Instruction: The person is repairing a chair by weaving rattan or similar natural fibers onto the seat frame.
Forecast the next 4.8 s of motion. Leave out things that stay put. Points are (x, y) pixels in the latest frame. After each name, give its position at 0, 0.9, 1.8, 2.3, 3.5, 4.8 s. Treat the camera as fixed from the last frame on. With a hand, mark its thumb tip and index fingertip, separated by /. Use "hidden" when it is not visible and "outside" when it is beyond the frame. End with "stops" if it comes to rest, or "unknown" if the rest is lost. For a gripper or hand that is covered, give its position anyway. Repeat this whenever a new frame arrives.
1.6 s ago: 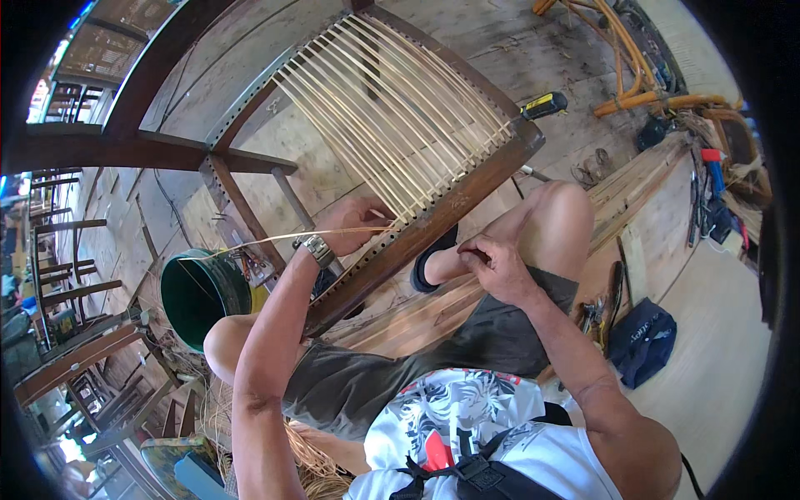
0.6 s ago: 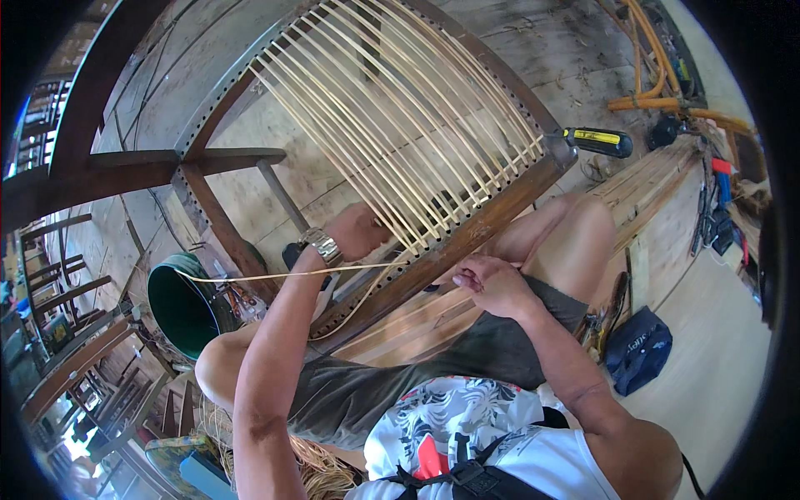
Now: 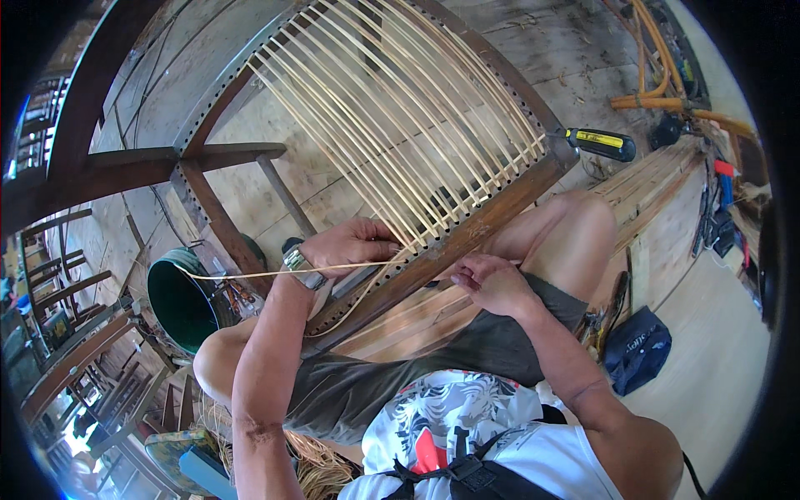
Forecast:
long rattan strand: (285, 271) (276, 253) (268, 230) (269, 225) (268, 237) (268, 243)
left hand: (398, 251)/(415, 247) (401, 245)/(414, 234) (410, 235)/(424, 213) (415, 233)/(429, 210) (414, 226)/(425, 208) (396, 243)/(404, 228)
right hand: (458, 278)/(464, 274) (466, 273)/(469, 266) (489, 301)/(493, 291) (500, 307)/(503, 297) (425, 261)/(430, 248) (435, 226)/(426, 188)

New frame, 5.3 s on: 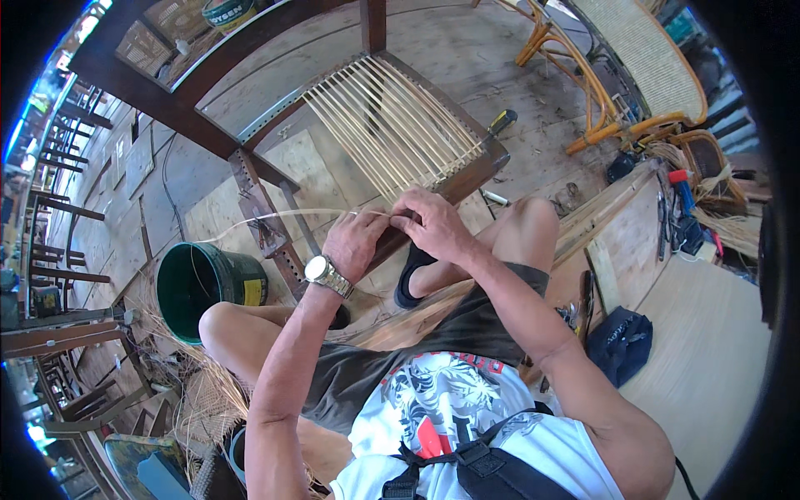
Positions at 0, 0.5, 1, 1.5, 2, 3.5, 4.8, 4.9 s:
long rattan strand: (298, 211) (399, 180) (255, 180) (261, 174) (271, 175) (286, 166) stops
left hand: (378, 229)/(389, 216) (377, 230)/(384, 219) (385, 227)/(384, 218) (387, 206)/(385, 197) (390, 221)/(390, 207) (380, 222)/(373, 224) (379, 221)/(371, 225) (375, 213)/(368, 213)
right hand: (398, 221)/(396, 207) (395, 145)/(401, 143) (407, 203)/(407, 193) (401, 211)/(400, 199) (415, 201)/(419, 198) (415, 212)/(407, 197) (374, 196)/(377, 193) (371, 194)/(375, 192)

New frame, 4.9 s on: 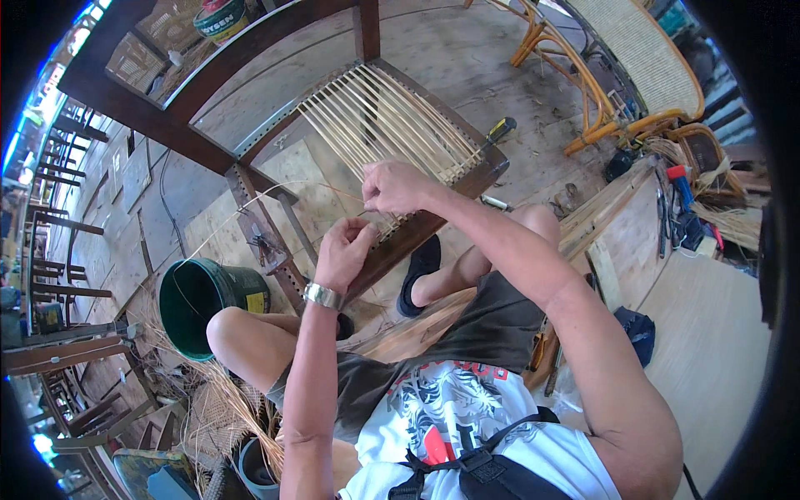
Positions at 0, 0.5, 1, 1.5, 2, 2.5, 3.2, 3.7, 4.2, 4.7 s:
long rattan strand: (288, 184) (254, 202) (302, 176) (282, 185) (262, 195) (260, 195) (306, 185) (315, 178) (307, 179) (299, 179)
left hand: (375, 226)/(368, 226) (387, 222)/(387, 221) (362, 209)/(359, 212) (358, 214)/(357, 212) (378, 213)/(375, 216) (368, 216)/(369, 214) (358, 211)/(355, 215) (353, 209)/(353, 211) (354, 211)/(355, 212) (372, 214)/(371, 219)
right hand: (371, 207)/(374, 204) (377, 204)/(374, 181) (583, 343)/(584, 345) (510, 300)/(518, 283) (383, 240)/(382, 233) (388, 240)/(384, 238) (588, 331)/(591, 330) (587, 328)/(596, 321) (554, 329)/(562, 318) (514, 184)/(528, 150)

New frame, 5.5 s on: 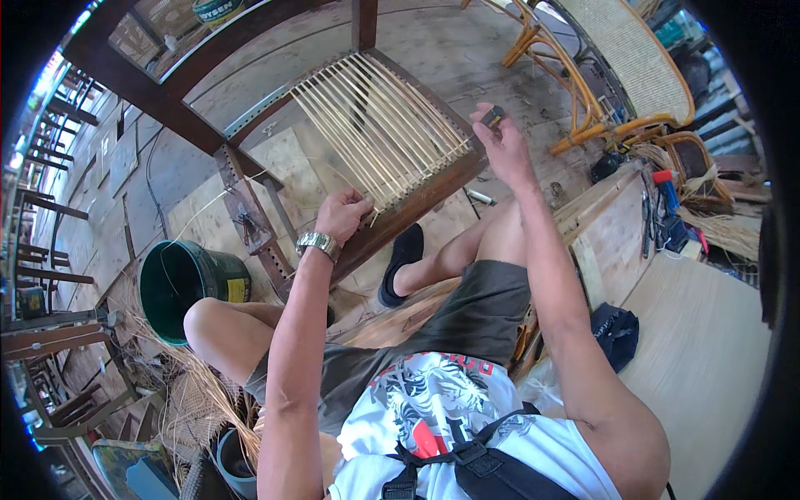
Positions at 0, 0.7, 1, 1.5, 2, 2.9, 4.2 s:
long rattan strand: (244, 180) (234, 186) (230, 189) (241, 183) (243, 181) (229, 191) (219, 195)
black and yellow screwdriver: (491, 119) (488, 119) (488, 119) (492, 119) (490, 118) (519, 104) (379, 191)
right hand: (477, 123)/(485, 107) (411, 191)/(410, 182) (440, 176)/(440, 163) (479, 123)/(479, 111) (482, 124)/(482, 113) (496, 104)/(513, 112) (400, 86)/(399, 82)

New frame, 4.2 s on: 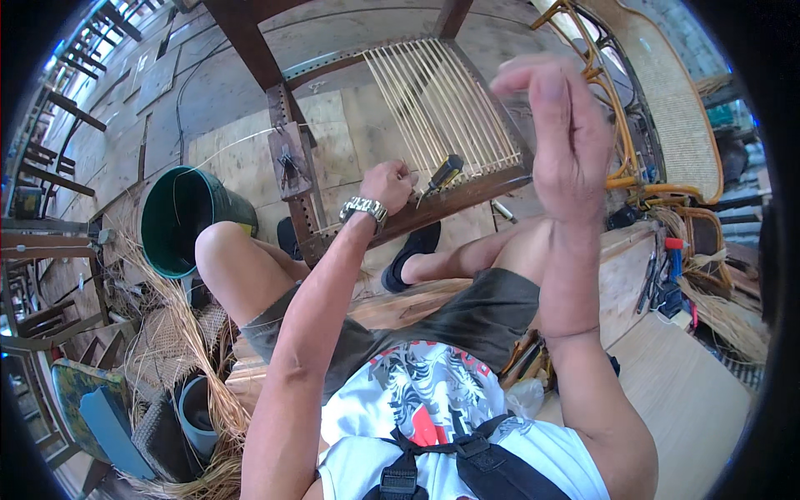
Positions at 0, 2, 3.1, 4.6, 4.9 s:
long rattan strand: (260, 132) (447, 115) (513, 111) (524, 110) (517, 99)
right hand: (522, 87)/(516, 82) (663, 66)/(645, 42) (608, 214)/(604, 217) (674, 242)/(661, 224) (661, 211)/(648, 196)

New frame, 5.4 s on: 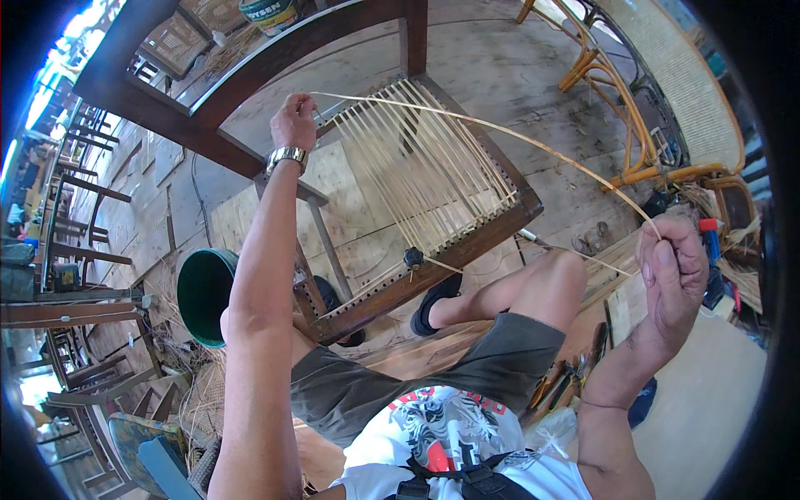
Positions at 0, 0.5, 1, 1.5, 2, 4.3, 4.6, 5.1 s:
long rattan strand: (494, 126) (493, 134) (360, 249) (430, 211) (391, 214) (349, 198) (349, 198) (369, 227)
yellow-handled cutting pliers: hidden hidden (591, 379) (591, 379) hidden (365, 129) (369, 118) (624, 256)
left hand: (310, 100)/(309, 98) (307, 99)/(307, 97) (264, 88)/(267, 74) (247, 92)/(259, 87) (291, 129)/(283, 129) (334, 112)/(329, 114) (335, 108)/(328, 114) (299, 123)/(309, 118)
right hand: (665, 242)/(649, 224) (658, 242)/(646, 226) (617, 315)/(619, 297) (552, 390)/(568, 382) (558, 388)/(586, 369) (371, 116)/(361, 138) (371, 106)/(362, 123) (617, 277)/(622, 263)

